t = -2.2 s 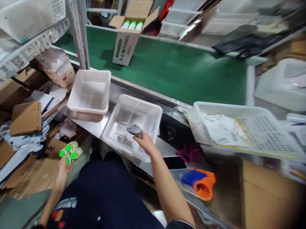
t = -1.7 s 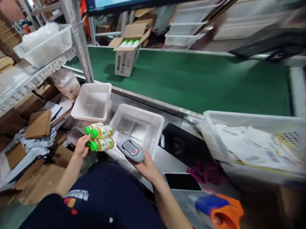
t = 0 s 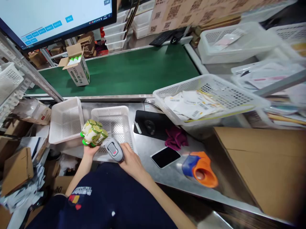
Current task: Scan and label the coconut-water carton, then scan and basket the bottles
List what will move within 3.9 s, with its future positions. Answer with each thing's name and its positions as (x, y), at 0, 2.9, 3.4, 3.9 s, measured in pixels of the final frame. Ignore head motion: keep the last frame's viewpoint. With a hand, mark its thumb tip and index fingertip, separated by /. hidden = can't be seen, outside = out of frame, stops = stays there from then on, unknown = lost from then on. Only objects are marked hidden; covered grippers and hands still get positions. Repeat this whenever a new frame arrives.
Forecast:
gray handheld barcode scanner: (114, 150) hidden hidden (139, 146)
pack of green-capped bottles: (94, 134) (112, 137) (113, 143) (111, 154)
left hand: (90, 135)/(92, 132) (111, 138)/(108, 136) (117, 146)/(107, 149) (109, 143)/(106, 151)

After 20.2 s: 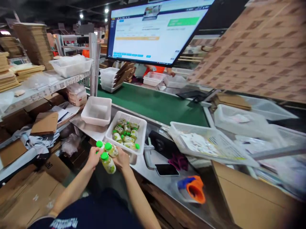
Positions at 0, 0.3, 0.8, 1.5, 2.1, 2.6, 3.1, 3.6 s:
pack of green-capped bottles: (108, 156) (118, 147) (120, 140) (122, 133) (124, 132) (123, 128) (129, 132) hidden
white plastic bottle carrier: hidden hidden hidden (126, 129) (124, 124) (121, 119) (130, 134) (131, 136)
left hand: (104, 149)/(102, 154) (117, 141)/(112, 146) unknown
right hand: (109, 154)/(114, 149) (120, 145)/(123, 140) unknown

